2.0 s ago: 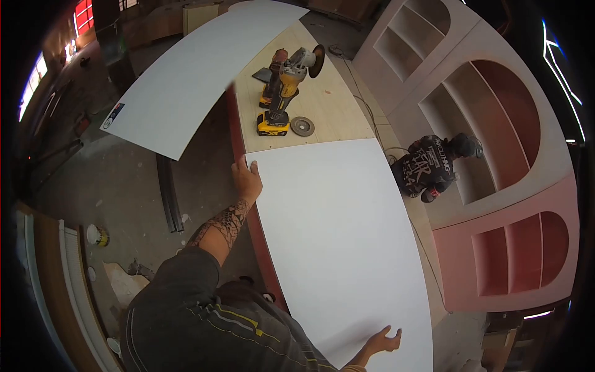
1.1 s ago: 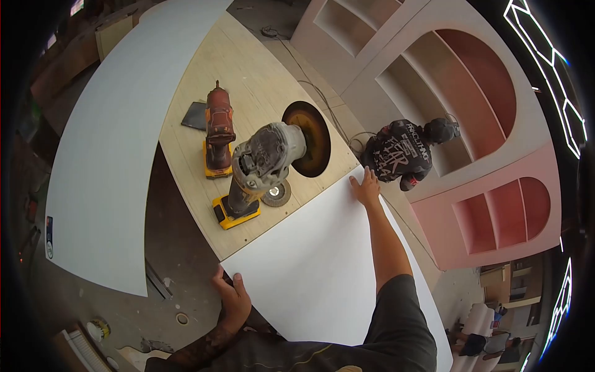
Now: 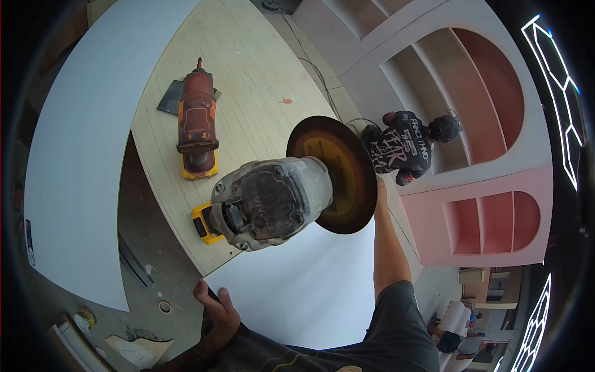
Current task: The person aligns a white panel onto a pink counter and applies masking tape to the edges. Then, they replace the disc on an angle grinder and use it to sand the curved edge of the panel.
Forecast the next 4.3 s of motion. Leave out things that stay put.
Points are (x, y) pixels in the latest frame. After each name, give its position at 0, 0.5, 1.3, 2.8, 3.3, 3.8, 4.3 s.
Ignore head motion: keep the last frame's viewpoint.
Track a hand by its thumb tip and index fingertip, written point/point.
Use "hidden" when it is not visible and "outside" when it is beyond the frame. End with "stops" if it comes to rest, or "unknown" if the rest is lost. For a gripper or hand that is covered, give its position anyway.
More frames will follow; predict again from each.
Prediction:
white panel with rounded end: (325, 293) (325, 290) (327, 290) (321, 302) (369, 337) (376, 359) (376, 354)
left hand: (222, 293)/(203, 282) (222, 292)/(203, 281) (222, 292)/(204, 280) (221, 286)/(203, 273) (213, 266)/(188, 252) (327, 325)/(329, 312) (333, 324)/(337, 311)
right hand: (355, 180)/(368, 176) (400, 243)/(400, 250) (400, 247)/(402, 247) (327, 254)/(345, 238) (352, 322)/(363, 315) outside outside

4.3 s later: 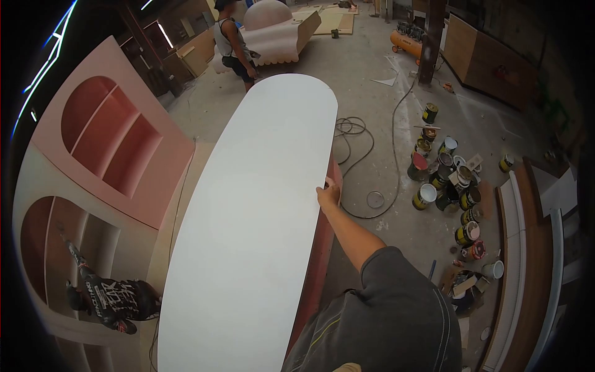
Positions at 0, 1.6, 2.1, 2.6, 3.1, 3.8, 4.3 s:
white panel with rounded end: (249, 232) (258, 262) (270, 253) (270, 220) (276, 190) stops
left hand: (244, 330)/(229, 339) (239, 355)/(228, 363) (284, 307)/(265, 305) (263, 266)/(247, 266) (226, 174)/(215, 175) (223, 172)/(215, 174) (223, 170)/(214, 172)
right hand: (316, 188)/(324, 178) (307, 243)/(314, 228) (322, 191)/(327, 181) (326, 187)/(330, 176) (331, 189)/(334, 183) (329, 185)/(330, 182) (328, 186)/(333, 180)

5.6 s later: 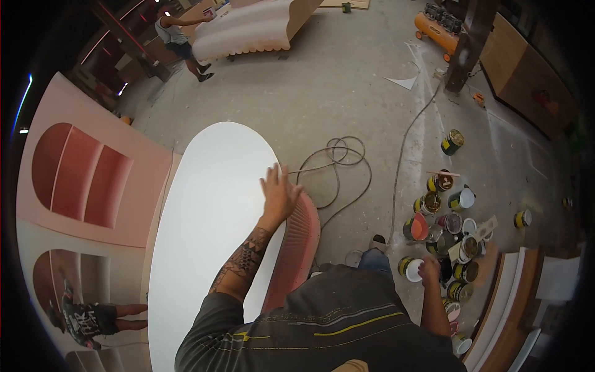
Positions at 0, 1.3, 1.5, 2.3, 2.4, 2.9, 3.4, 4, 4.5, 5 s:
left hand: (299, 190)/(285, 169) (280, 201)/(266, 191) (270, 177)/(258, 174) (256, 148)/(240, 136) (256, 149)/(241, 137) (256, 146)/(240, 136) (211, 147)/(192, 154) (214, 143)/(187, 154) (213, 145)/(192, 160) (215, 142)/(189, 167)
right hand: (423, 255)/(423, 256) (411, 176)/(412, 179) (411, 159)/(411, 163) (399, 120)/(401, 121) (391, 99)/(393, 100) (336, 66)/(339, 71) (304, 78)/(308, 80) (263, 86)/(268, 87) (246, 89)/(250, 90) (201, 112)/(203, 114)

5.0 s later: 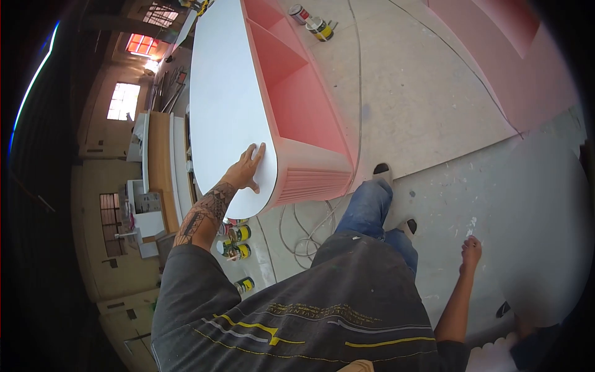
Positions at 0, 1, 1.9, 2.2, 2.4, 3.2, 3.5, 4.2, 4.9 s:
white panel with rounded end: (223, 93) (233, 108) (230, 100) (229, 99) (231, 107) (229, 95) stops
left hand: (254, 193)/(263, 144) (256, 189)/(267, 144) (278, 176)/(266, 206) (274, 179)/(279, 211) (273, 181)/(285, 212) (367, 190)/(373, 201) (402, 186)/(402, 191) (372, 161)/(368, 167) (429, 327)/(430, 329)
right hand: (469, 236)/(469, 235) (274, 142)/(275, 145) (393, 41)/(399, 46) (370, 47)/(376, 52) (354, 61)/(359, 63) (368, 78)/(373, 79) (379, 93)/(384, 93) unknown

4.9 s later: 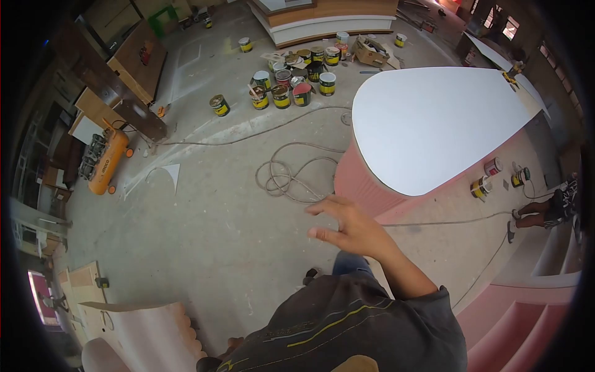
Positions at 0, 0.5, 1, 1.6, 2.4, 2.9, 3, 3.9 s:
left hand: (246, 335)/(243, 335) (262, 240)/(262, 237) (223, 214)/(222, 216) (239, 121)/(240, 121) (257, 95)/(255, 97) (307, 60)/(306, 63) (316, 56)/(314, 59) (383, 39)/(382, 39)
right hand: (314, 242)/(310, 218) (344, 127)/(353, 117) (362, 101)/(376, 101) (370, 102)/(379, 107) (382, 102)/(384, 110) (423, 63)/(428, 68) (418, 55)/(424, 59) (412, 60)/(409, 70)

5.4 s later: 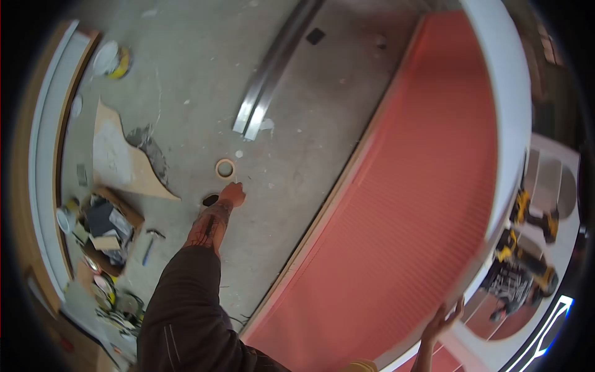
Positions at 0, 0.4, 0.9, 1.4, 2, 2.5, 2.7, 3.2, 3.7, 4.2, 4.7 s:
white panel with rounded end: (465, 298) (465, 298) (465, 298) (465, 298) (466, 333) (447, 312) (446, 313) (448, 312) (446, 312) (451, 309) (449, 315)
roll of masking tape: (225, 168) (223, 168) (293, 200) (453, 267) (480, 262) (482, 264) (484, 265) (482, 263) (480, 261) (484, 261) (478, 258)
left hand: (242, 194)/(239, 188) (232, 190)/(226, 179) (252, 236)/(250, 233) (455, 278)/(454, 255) (481, 270)/(476, 258) (482, 269)/(475, 262) (483, 268)/(476, 263) (481, 267)/(475, 264) (479, 266)/(474, 262) (483, 269)/(480, 266) (479, 269)/(477, 259)
right hand: (445, 305)/(462, 299) (450, 307)/(463, 301) (450, 301)/(461, 291) (451, 301)/(465, 291) (453, 307)/(467, 295) (468, 293)/(471, 297) (468, 290)/(468, 294) (468, 289)/(465, 294) (467, 289)/(465, 294) (469, 289)/(467, 295) (472, 285)/(472, 291)

